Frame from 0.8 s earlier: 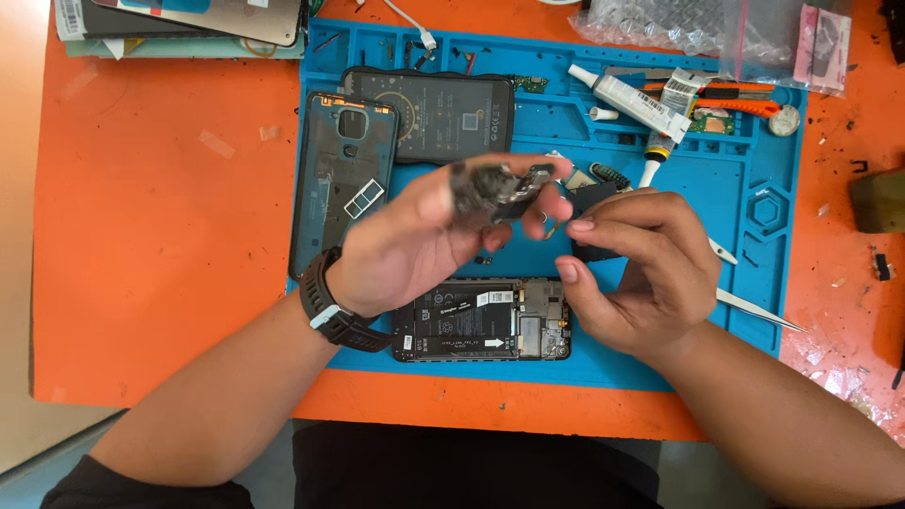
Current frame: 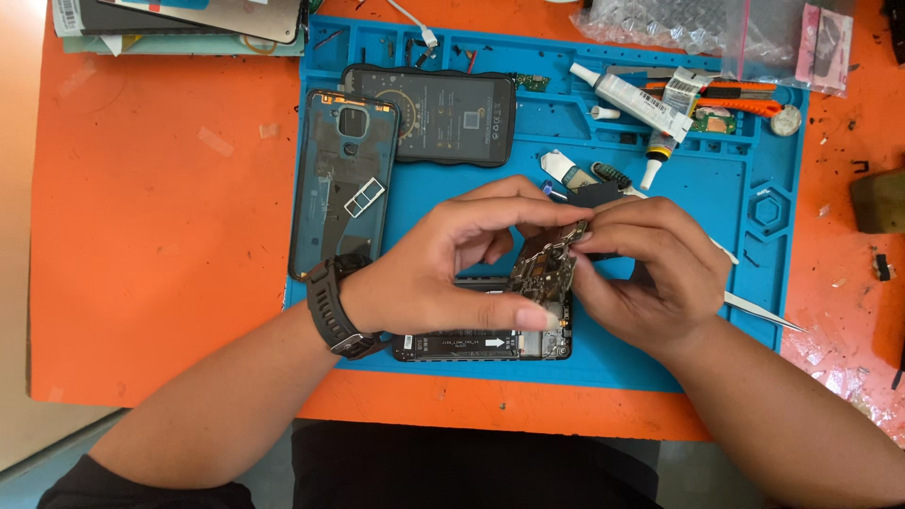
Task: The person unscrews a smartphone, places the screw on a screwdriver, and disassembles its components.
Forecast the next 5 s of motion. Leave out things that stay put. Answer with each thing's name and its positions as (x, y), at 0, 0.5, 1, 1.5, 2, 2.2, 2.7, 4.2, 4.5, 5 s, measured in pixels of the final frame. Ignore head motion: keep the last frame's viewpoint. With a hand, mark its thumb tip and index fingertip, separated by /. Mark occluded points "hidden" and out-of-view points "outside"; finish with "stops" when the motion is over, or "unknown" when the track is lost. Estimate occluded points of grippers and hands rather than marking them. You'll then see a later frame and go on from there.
phone motherboard: (547, 266) (548, 240) (533, 213) (477, 139) (482, 158) (502, 167) (538, 192) (573, 177) (550, 162) (550, 166)
square camera module: hidden hidden (570, 224) (529, 204) hidden hidden hidden hidden hidden hidden
left hand: (538, 316)/(584, 210) (543, 280)/(579, 204) (530, 257)/(557, 171) (469, 167)/(495, 112) (506, 205)/(494, 101) (538, 223)/(496, 98) (540, 231)/(521, 142) (523, 214)/(569, 165) (502, 177)/(495, 225) (501, 180)/(514, 216)
right hand: (571, 247)/(584, 241) (562, 235)/(579, 233) (566, 228)/(587, 212) (525, 223)/(523, 211) (496, 233)/(500, 218) (530, 215)/(536, 194) (583, 199)/(583, 189) (526, 275)/(561, 211) (571, 228)/(580, 182) (570, 227)/(577, 190)

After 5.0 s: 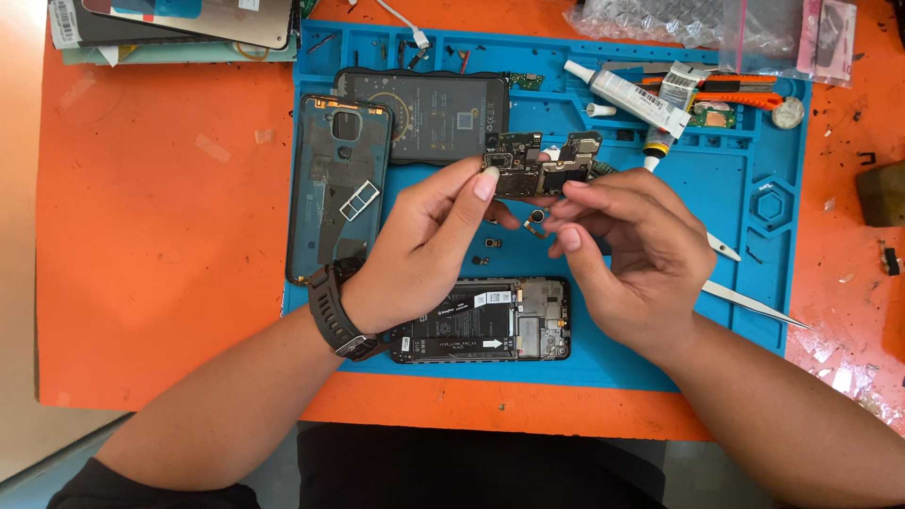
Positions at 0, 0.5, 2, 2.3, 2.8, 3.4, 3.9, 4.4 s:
phone motherboard: (540, 165) (555, 169) (560, 210) (560, 210) (520, 171) (487, 144) (468, 159) (466, 159)
left hand: (490, 182)/(506, 217) (513, 207)/(554, 183) (551, 267)/(560, 192) (551, 266)/(555, 194) (513, 224)/(516, 164) (456, 176)/(487, 148) (412, 169)/(476, 154) (399, 159)/(478, 157)
right hand: (562, 227)/(569, 189) (557, 220)/(566, 182) (567, 224)/(568, 224) (558, 227)/(570, 230) (530, 232)/(538, 220) (517, 244)/(505, 239) (512, 245)/(513, 233) (512, 243)/(514, 235)

